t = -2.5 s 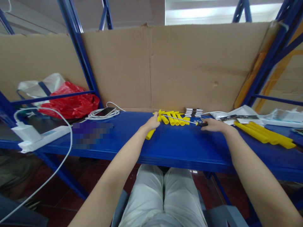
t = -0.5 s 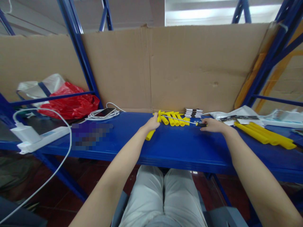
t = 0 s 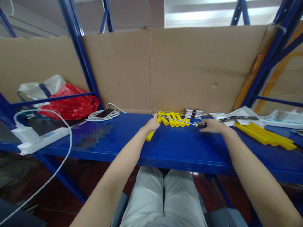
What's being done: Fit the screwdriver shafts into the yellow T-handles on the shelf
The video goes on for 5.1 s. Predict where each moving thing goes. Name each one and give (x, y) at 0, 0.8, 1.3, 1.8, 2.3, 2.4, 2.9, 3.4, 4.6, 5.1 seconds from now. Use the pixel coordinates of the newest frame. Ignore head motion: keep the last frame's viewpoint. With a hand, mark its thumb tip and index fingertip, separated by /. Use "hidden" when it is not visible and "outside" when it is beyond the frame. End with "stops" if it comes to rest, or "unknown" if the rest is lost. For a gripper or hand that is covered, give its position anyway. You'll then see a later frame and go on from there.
long screwdriver with black handle: (192, 124) (192, 126) (191, 127) (191, 127) (191, 127) (191, 127) (187, 129) stops
yellow plastic T-handle: (153, 128) (153, 128) (153, 128) (153, 127) (153, 127) (153, 127) (153, 126) (164, 127) (195, 123) (191, 121)
left hand: (159, 125)/(159, 117) (158, 124)/(159, 117) (159, 124)/(159, 116) (159, 123)/(158, 116) (158, 123)/(157, 116) (157, 123)/(157, 116) (159, 122)/(158, 113) (172, 123)/(170, 115) (200, 119)/(200, 118) unknown
right hand: (200, 130)/(203, 127) (204, 131)/(204, 128) (203, 132)/(203, 130) (201, 132)/(203, 130) (202, 132)/(203, 130) (202, 133)/(203, 130) (196, 135)/(197, 132) (190, 132)/(191, 130) (204, 118)/(204, 119) (204, 119)/(204, 120)

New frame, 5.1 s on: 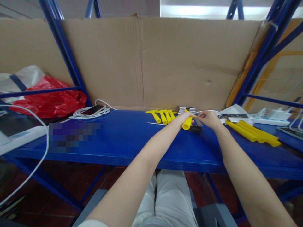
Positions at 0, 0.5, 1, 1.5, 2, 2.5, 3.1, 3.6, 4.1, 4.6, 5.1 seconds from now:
yellow plastic T-handle: (184, 119) (179, 117) (166, 114) (166, 115) (166, 117) stops
right hand: (196, 117)/(197, 118) (196, 119)/(197, 121) (194, 121)/(194, 122) (194, 117)/(193, 118) (192, 123)/(188, 125) (198, 121)/(193, 122) (197, 122)/(193, 123) (197, 122)/(191, 123) (196, 122)/(190, 122) (178, 116)/(179, 120) (190, 112)/(190, 116)

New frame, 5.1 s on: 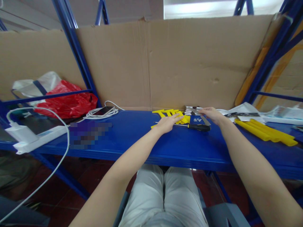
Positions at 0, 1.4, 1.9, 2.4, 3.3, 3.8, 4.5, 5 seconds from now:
right hand: (197, 111)/(197, 115) (203, 120)/(204, 120) (203, 122)/(205, 124) (202, 120)/(204, 120) (189, 114)/(185, 114) (194, 118)/(192, 120) (190, 122)/(190, 122) (190, 121)/(187, 120)

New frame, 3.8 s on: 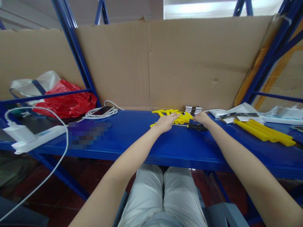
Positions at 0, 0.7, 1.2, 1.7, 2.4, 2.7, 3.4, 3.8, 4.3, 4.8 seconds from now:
yellow plastic T-handle: (172, 118) (172, 118) (172, 118) (172, 118) (172, 119) (173, 118) (190, 109) (163, 103) (155, 115) (157, 115)
left hand: (170, 121)/(180, 115) (170, 121)/(181, 116) (170, 121)/(180, 116) (170, 121)/(180, 116) (170, 121)/(179, 117) (170, 121)/(178, 116) (177, 120)/(186, 112) (162, 111)/(165, 105) (156, 117)/(159, 113) (166, 118)/(164, 114)
right hand: (193, 118)/(192, 120) (189, 122)/(189, 122) (190, 121)/(186, 120) (190, 121)/(183, 121) (189, 119)/(185, 116) (180, 115)/(177, 114) (200, 102)/(201, 102) (195, 107)/(194, 107) (192, 113)/(189, 115) (191, 114)/(188, 116)

